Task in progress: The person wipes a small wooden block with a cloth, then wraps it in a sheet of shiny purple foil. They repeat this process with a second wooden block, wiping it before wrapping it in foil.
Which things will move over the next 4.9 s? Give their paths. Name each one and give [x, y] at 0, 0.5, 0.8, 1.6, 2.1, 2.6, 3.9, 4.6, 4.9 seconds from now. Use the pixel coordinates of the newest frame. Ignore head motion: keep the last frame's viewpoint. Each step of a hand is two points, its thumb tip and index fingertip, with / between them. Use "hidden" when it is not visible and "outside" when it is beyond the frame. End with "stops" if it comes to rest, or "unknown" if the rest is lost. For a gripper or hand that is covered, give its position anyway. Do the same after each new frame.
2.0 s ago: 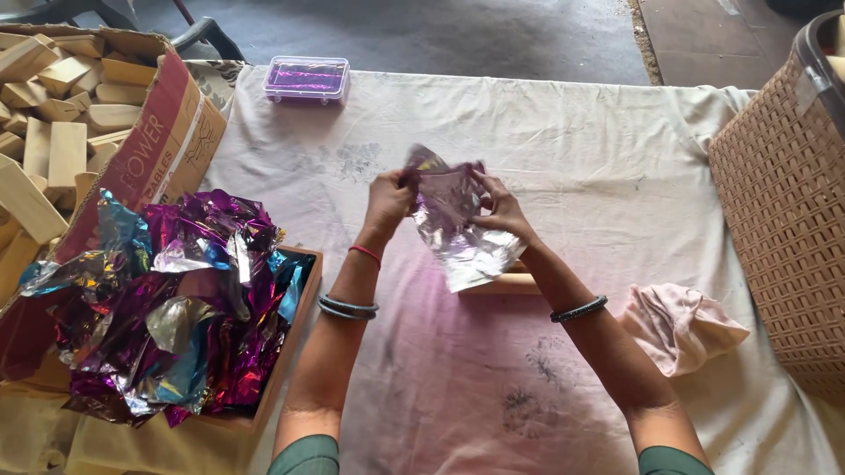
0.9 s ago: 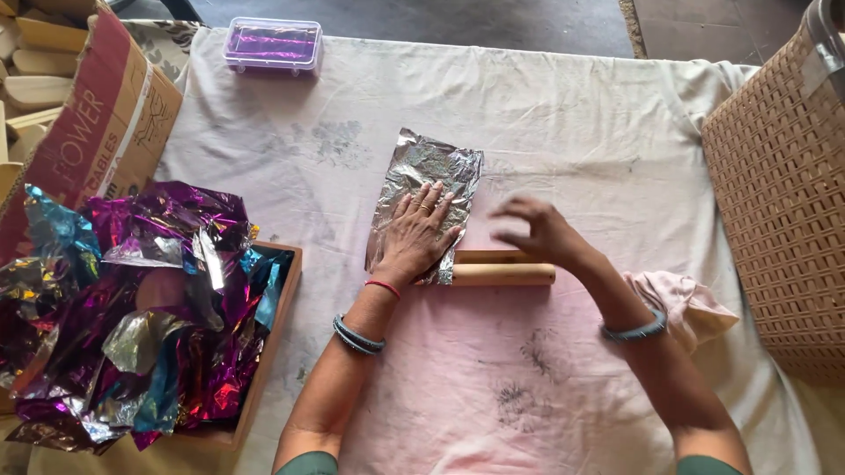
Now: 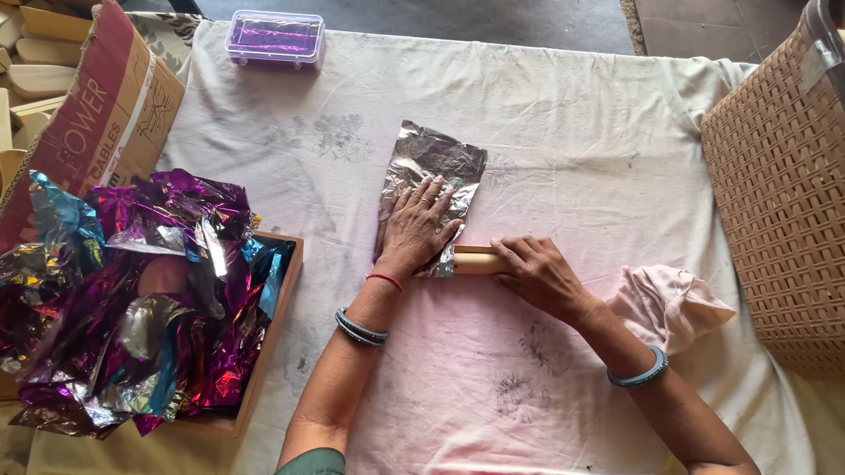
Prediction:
purple and silver foil sheet: [436, 174] [435, 173] [434, 173] [443, 191] [436, 199] [434, 180] [425, 222] stops
rounded wooden block (two halves held together): [488, 261] [483, 258] [481, 263] [491, 256] [551, 254] [531, 245] [425, 162] [428, 165] [435, 164]
left hand: [462, 222]/[449, 187] [460, 222]/[449, 188] [461, 223]/[448, 188] [459, 226]/[447, 194] [458, 225]/[446, 191] [458, 226]/[446, 193] [406, 168]/[400, 145] [410, 158]/[405, 146] [403, 154]/[403, 146]
right hand: [495, 278]/[493, 242] [491, 277]/[490, 247] [490, 285]/[494, 257] [493, 281]/[496, 244] [529, 265]/[526, 250] [515, 264]/[524, 245] [442, 179]/[444, 148] [442, 178]/[448, 153] [459, 187]/[458, 155]

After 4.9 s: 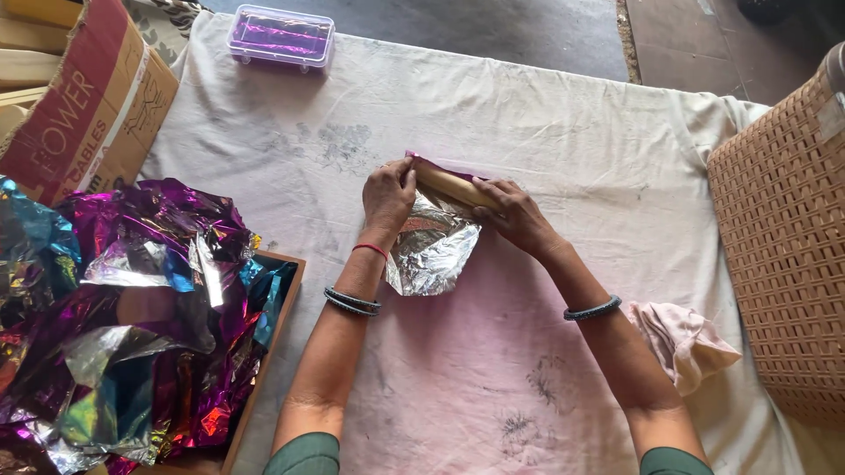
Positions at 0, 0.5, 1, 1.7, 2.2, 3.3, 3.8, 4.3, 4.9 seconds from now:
purple and silver foil sheet: [433, 237] [440, 230] [441, 222] [452, 235] [453, 234] [445, 217] [444, 201] [491, 269] [500, 272]
rounded wooden block (two halves held together): [452, 186] [450, 182] [448, 180] [461, 181] [458, 178] [460, 182] [480, 193] [519, 247] [502, 243]
left hand: [413, 168]/[413, 159] [420, 180]/[418, 155] [424, 193]/[416, 157] [427, 196]/[443, 164] [430, 196]/[444, 163] [431, 192]/[435, 163] [429, 184]/[433, 172] [479, 249]/[495, 225] [506, 295]/[511, 263]
right hand: [472, 210]/[472, 175] [474, 206]/[465, 178] [475, 204]/[463, 175] [491, 192]/[494, 155] [503, 194]/[504, 176] [493, 197]/[489, 172] [486, 178]/[483, 175] [552, 246]/[549, 239] [535, 262]/[530, 236]

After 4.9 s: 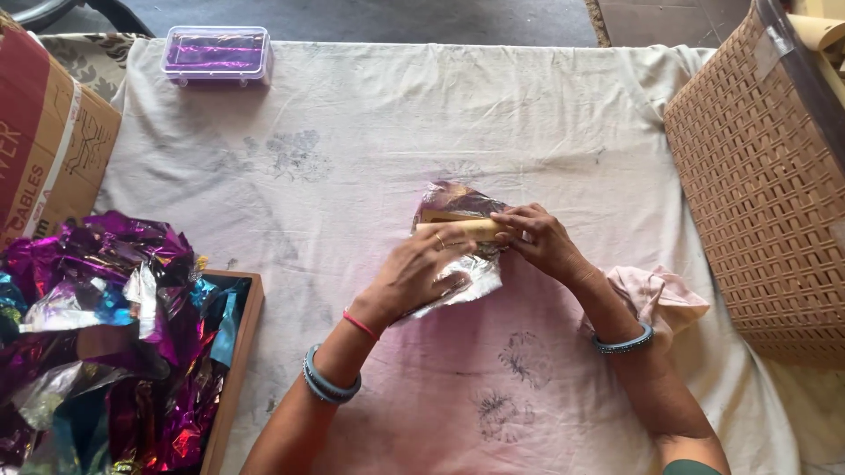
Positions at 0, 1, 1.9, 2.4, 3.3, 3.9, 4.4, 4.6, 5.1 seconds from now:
purple and silver foil sheet: [462, 257] [465, 270] [453, 247] [456, 253] [465, 223] [462, 255] [466, 226] [456, 252] [449, 243]
left hand: [468, 279]/[471, 246] [458, 292]/[459, 265] [485, 291]/[477, 277] [427, 202]/[419, 186] [434, 213]/[432, 193] [433, 221]/[430, 199] [433, 219]/[426, 200] [429, 216]/[421, 198] [424, 215]/[421, 204]
right hand: [496, 243]/[489, 218] [501, 237]/[494, 211] [491, 239]/[483, 210] [491, 237]/[483, 214] [511, 226]/[507, 201] [505, 210]/[503, 199] [508, 222]/[507, 219] [507, 234]/[504, 225] [506, 230]/[502, 209]

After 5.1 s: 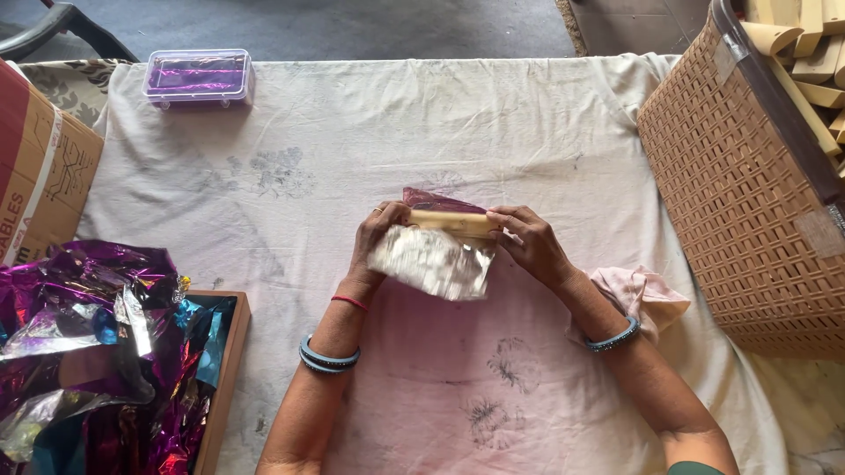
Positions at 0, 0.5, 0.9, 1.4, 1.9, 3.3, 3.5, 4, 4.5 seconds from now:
purple and silver foil sheet: [436, 251] [451, 245] [456, 209] [456, 212] [455, 254] [460, 272] [463, 258] [461, 261] [456, 266]
rounded wooden block (two halves held together): [452, 222] [454, 224] [453, 227] [452, 229] [450, 232] [459, 242] [462, 243] hidden hidden
left hand: [411, 225]/[407, 214] [397, 206]/[420, 176] [432, 226]/[424, 219] [421, 225]/[421, 227] [440, 263]/[454, 255] [435, 238]/[432, 225] [433, 241]/[431, 227] [434, 242]/[432, 231] [427, 243]/[436, 217]
right hand: [491, 235]/[486, 215] [491, 241]/[489, 221] [493, 236]/[490, 218] [488, 236]/[497, 236] [488, 238]/[487, 229] stops

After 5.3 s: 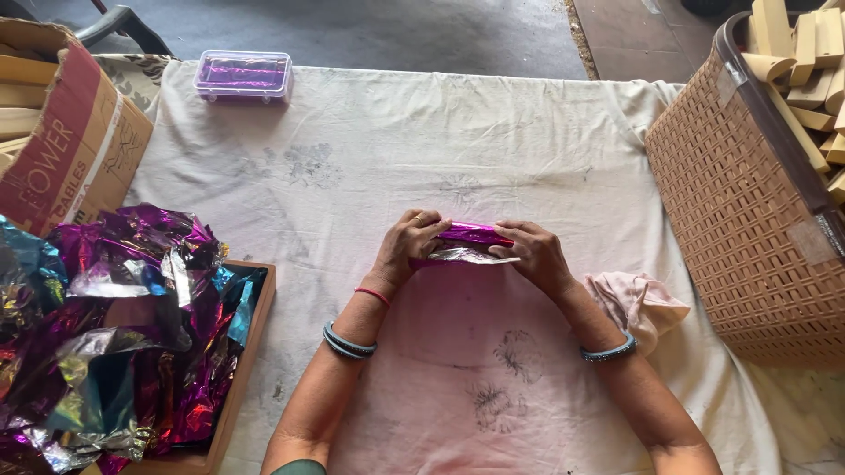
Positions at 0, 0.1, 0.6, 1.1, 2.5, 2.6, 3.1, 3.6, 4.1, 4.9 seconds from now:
purple and silver foil sheet: [465, 245] [469, 254] [461, 247] [460, 250] [466, 253] [466, 258] [470, 269] [470, 267] [470, 271] [451, 278]
left hand: [439, 241]/[448, 221] [438, 240]/[449, 222] [437, 243]/[449, 222] [447, 270]/[449, 261] [443, 249]/[449, 229] [443, 249]/[451, 228] [463, 270]/[463, 242] [449, 248]/[458, 235] [446, 256]/[456, 243] [467, 332]/[478, 301]
right hand: [491, 248]/[497, 228] [488, 246]/[494, 226] [479, 242]/[475, 226] [476, 251]/[476, 229] [496, 255]/[490, 230] [496, 256]/[492, 233] [494, 261]/[492, 240] [497, 265]/[489, 245] [483, 251]/[478, 229] [475, 271]/[468, 250]

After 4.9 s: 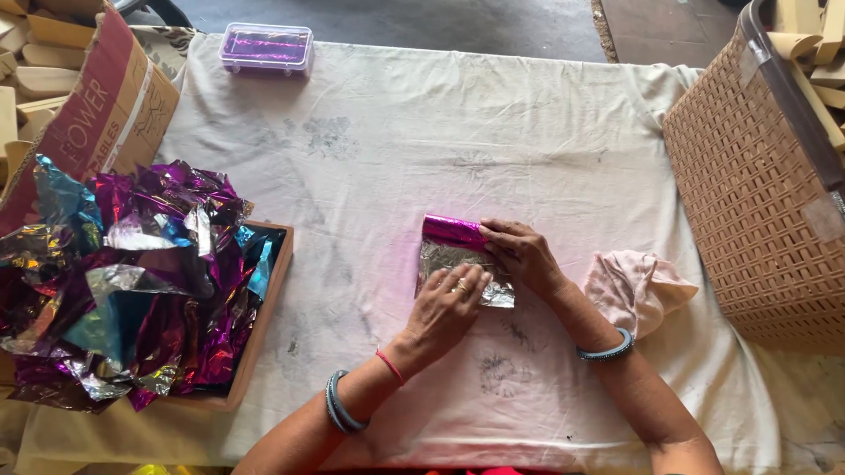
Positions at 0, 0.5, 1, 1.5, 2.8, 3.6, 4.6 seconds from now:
purple and silver foil sheet: [462, 253] [460, 257] [458, 259] [456, 261] [450, 261] [459, 271] [448, 297]
left hand: [476, 306]/[488, 276] [455, 300]/[459, 290] [457, 301]/[458, 297] [455, 302]/[456, 299] [453, 302]/[454, 298] [448, 259]/[444, 246] [438, 310]/[449, 285]
right hand: [486, 248]/[479, 227] [490, 242]/[479, 232] [483, 254]/[477, 231] [480, 253]/[475, 234] [482, 264]/[469, 243] [482, 281]/[473, 264] [465, 313]/[461, 277]

